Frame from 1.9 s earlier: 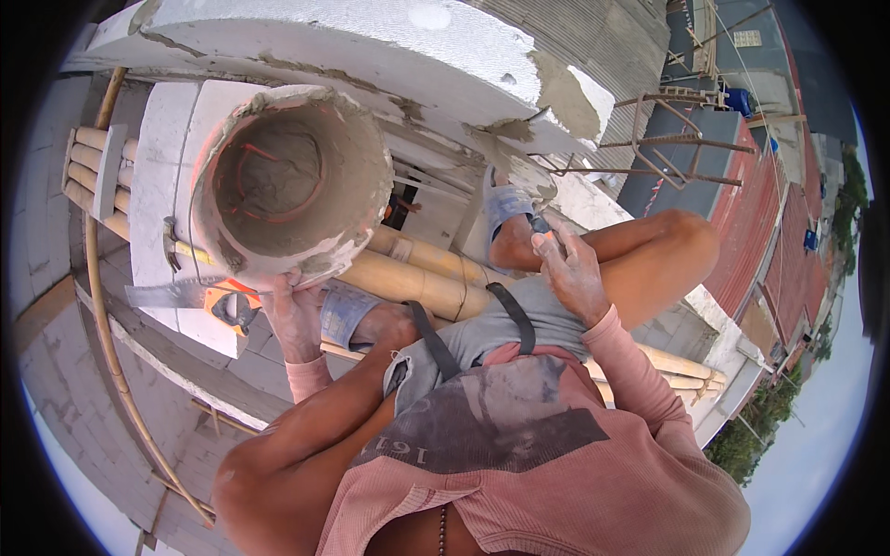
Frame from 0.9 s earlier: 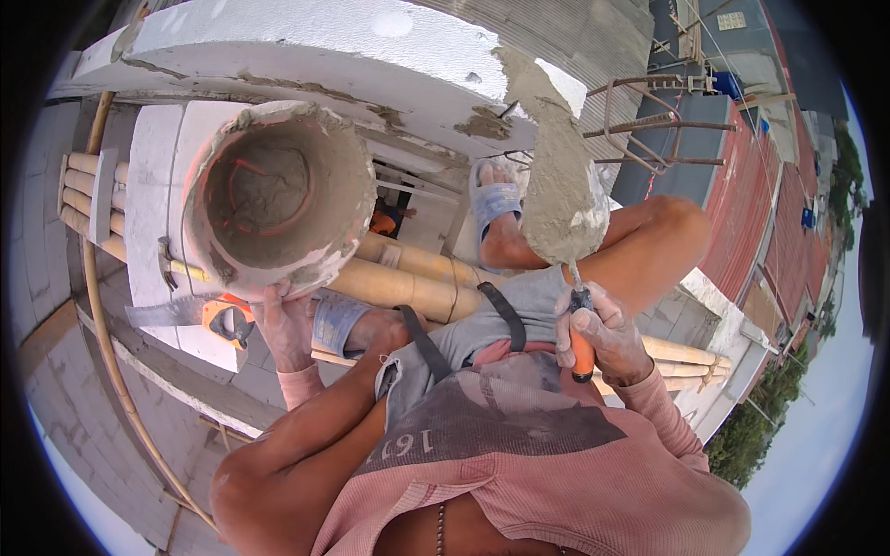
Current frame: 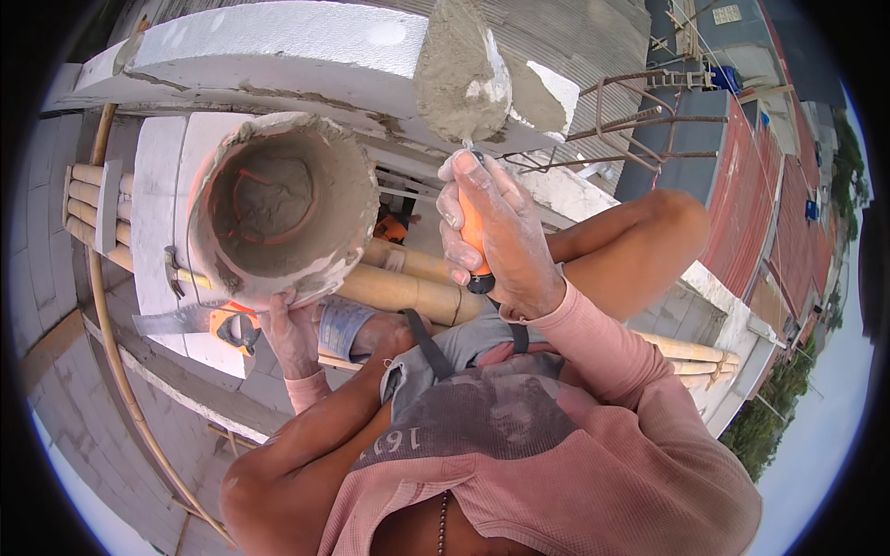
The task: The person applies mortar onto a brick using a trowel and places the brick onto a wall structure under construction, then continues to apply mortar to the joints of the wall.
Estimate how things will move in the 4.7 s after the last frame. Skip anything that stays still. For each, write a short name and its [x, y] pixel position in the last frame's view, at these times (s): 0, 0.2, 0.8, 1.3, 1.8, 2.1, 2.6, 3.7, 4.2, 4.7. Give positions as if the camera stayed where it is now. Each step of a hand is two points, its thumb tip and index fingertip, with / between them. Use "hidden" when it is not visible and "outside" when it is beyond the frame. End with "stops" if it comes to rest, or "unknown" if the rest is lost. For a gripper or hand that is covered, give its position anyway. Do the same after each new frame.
orange mortar bucket: [282, 210] [278, 209] [280, 216] [279, 217] [284, 214] [289, 211] [315, 201] [311, 196] [284, 209] [294, 210]
trowel with orange handle: [466, 125] [434, 77] [532, 195] [596, 225] [602, 206] [542, 204] [458, 200] [405, 234] [527, 191] [567, 193]
left hand: [283, 294]/[271, 268] [281, 293]/[271, 268] [282, 295]/[262, 269] [284, 296]/[267, 267] [287, 295]/[275, 269] [289, 294]/[279, 271] [305, 283]/[302, 267] [307, 290]/[305, 277] [295, 293]/[282, 273] [295, 292]/[288, 275]
right hand: [466, 152]/[442, 180] [419, 141]/[415, 150] [525, 244]/[519, 230] [600, 279]/[595, 269] [588, 267]/[602, 241] [543, 249]/[555, 221] [512, 243]/[505, 212] [454, 289]/[442, 252] [529, 219]/[529, 205] [586, 233]/[579, 220]

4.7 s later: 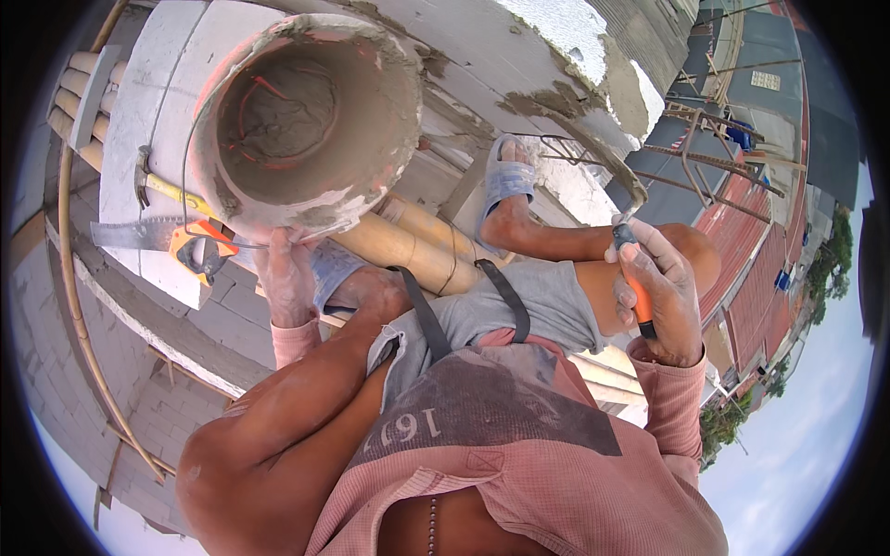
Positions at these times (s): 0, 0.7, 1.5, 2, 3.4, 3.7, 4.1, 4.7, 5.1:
orange mortar bucket: [306, 128] [362, 119] [356, 124] [356, 112] [303, 124] [289, 123] [289, 134] [294, 129] [294, 126]
trowel with orange handle: [620, 202] [391, 106] [376, 146] [425, 139] [563, 171] [554, 172] [552, 157] [544, 147] [530, 170]
left hand: [283, 225]/[279, 202] [319, 211]/[327, 209] [313, 213]/[305, 188] [318, 228]/[290, 157] [283, 227]/[280, 208] [274, 219]/[277, 207] [271, 228]/[273, 208] [273, 228]/[277, 210] [280, 223]/[280, 210]
right hand: [632, 248]/[619, 230] [392, 184]/[402, 145] [438, 203]/[440, 176] [479, 169]/[468, 136] [567, 217]/[561, 203] [555, 213]/[551, 201] [563, 200]/[553, 184] [560, 175]/[549, 167] [542, 199]/[537, 184]

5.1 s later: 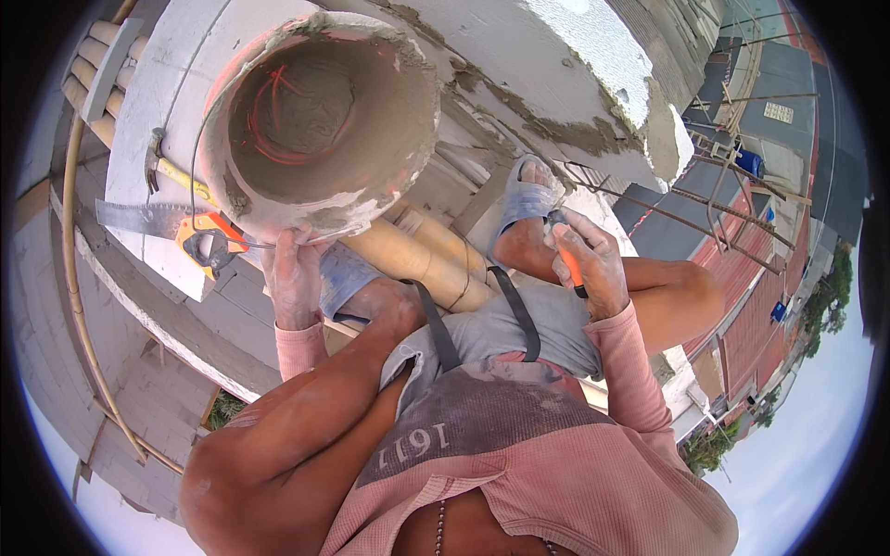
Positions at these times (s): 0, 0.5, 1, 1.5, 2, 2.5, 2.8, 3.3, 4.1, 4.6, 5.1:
orange mortar bucket: [320, 126] [322, 129] [333, 131] [338, 134] [365, 113] [317, 103] [344, 96] [306, 86] [274, 87] [242, 93] [261, 78]
trowel with orange handle: [553, 195] [581, 210] [623, 237] [577, 203] [435, 136] [367, 47] [297, 122] [343, 32] [310, 38] [255, 57] [251, 36]
left hand: [298, 226]/[298, 211] [299, 230]/[295, 208] [299, 230]/[295, 203] [305, 222]/[317, 207] [333, 201]/[319, 169] [299, 197]/[322, 181] [311, 197]/[311, 175] [291, 190]/[278, 160] [273, 196]/[261, 165] [237, 200]/[230, 164] [233, 194]/[228, 160]
right hand: [564, 226]/[558, 209] [583, 245]/[582, 224] [618, 274]/[613, 259] [590, 231]/[585, 210] [497, 222]/[492, 175] [402, 133]/[402, 79] [377, 194]/[357, 157] [401, 122]/[370, 82] [340, 149]/[322, 96] [350, 127]/[311, 87] [330, 109]/[293, 66]

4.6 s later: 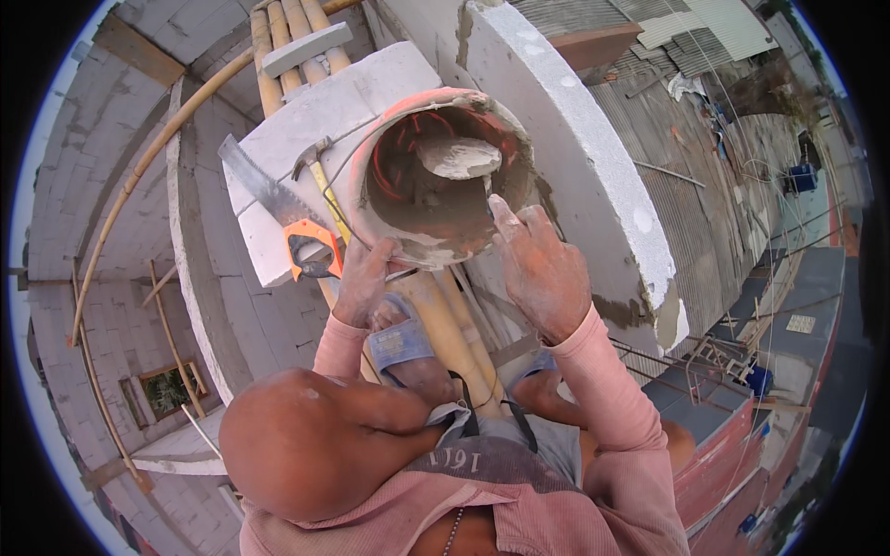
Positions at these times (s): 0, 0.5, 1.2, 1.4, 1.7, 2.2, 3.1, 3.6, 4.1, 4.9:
orange mortar bucket: [442, 177] [458, 177] [450, 179] [451, 182] [449, 177] [334, 143] [325, 118] [302, 154] [212, 269] outside
trowel with orange handle: [470, 164] [474, 148] [488, 164] [478, 200] [475, 181] outside stops
left hand: [397, 239]/[401, 213] [396, 234]/[400, 209] [401, 239]/[397, 211] [404, 240]/[401, 215] [403, 242]/[403, 222] [304, 211]/[311, 200] [290, 172]/[296, 155] [274, 217]/[278, 212] [213, 361]/[210, 356] unknown
right hand: [510, 247]/[502, 210] [505, 230]/[499, 192] [512, 241]/[510, 208] [504, 264]/[505, 232] [497, 230]/[495, 206] [584, 238]/[582, 226] [584, 179]/[600, 142] [592, 179]/[603, 146] [573, 155]/[580, 113] [564, 182]/[565, 137]

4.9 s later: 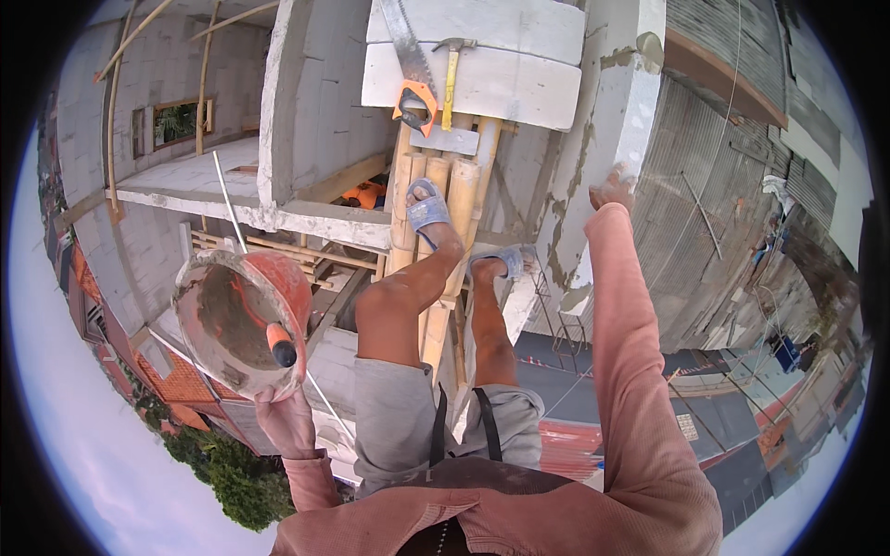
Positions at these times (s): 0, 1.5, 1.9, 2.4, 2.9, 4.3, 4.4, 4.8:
orange mortar bucket: [242, 320] [198, 247] [174, 200] [199, 96] outside hidden hidden hidden
left hand: [267, 387]/[259, 366] [191, 338]/[193, 314] [162, 292]/[165, 267] [146, 178]/[153, 168] [197, 15]/[203, 13] unknown
right hand: [593, 185]/[619, 162] [602, 200]/[629, 183] [590, 204]/[621, 188] [609, 155]/[640, 160] [603, 131]/[640, 138] [596, 125]/[628, 131] [614, 99]/[642, 103] [625, 8]/[655, 20]

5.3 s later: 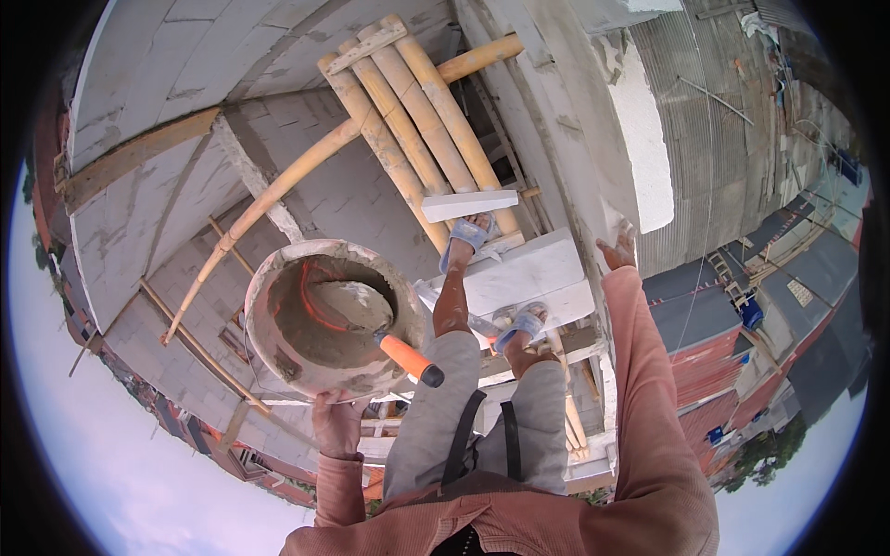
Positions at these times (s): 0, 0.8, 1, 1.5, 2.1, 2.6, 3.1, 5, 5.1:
orange mortar bucket: [334, 320] [290, 269] [288, 186] [264, 72] [365, 32] [423, 39] [451, 33] [429, 10] [429, 10]
trowel with orange handle: [375, 331] [375, 331] [375, 331] [375, 331] [375, 331] [375, 331] [375, 331] [438, 11] [439, 14]
left hand: [333, 392]/[332, 376] [283, 360]/[283, 337] [262, 278]/[266, 259] [224, 143]/[235, 126] [309, 62]/[315, 57] [379, 50]/[382, 50] [413, 38]/[421, 33] [403, 47]/[393, 41] [403, 47]/[394, 41]
right hand: [596, 242]/[623, 222] [587, 246]/[608, 226] [591, 254]/[609, 243] [591, 266]/[610, 258] [597, 275]/[617, 267] [606, 268]/[627, 266] [614, 282]/[636, 290] [458, 38]/[471, 24] [457, 42]/[471, 27]

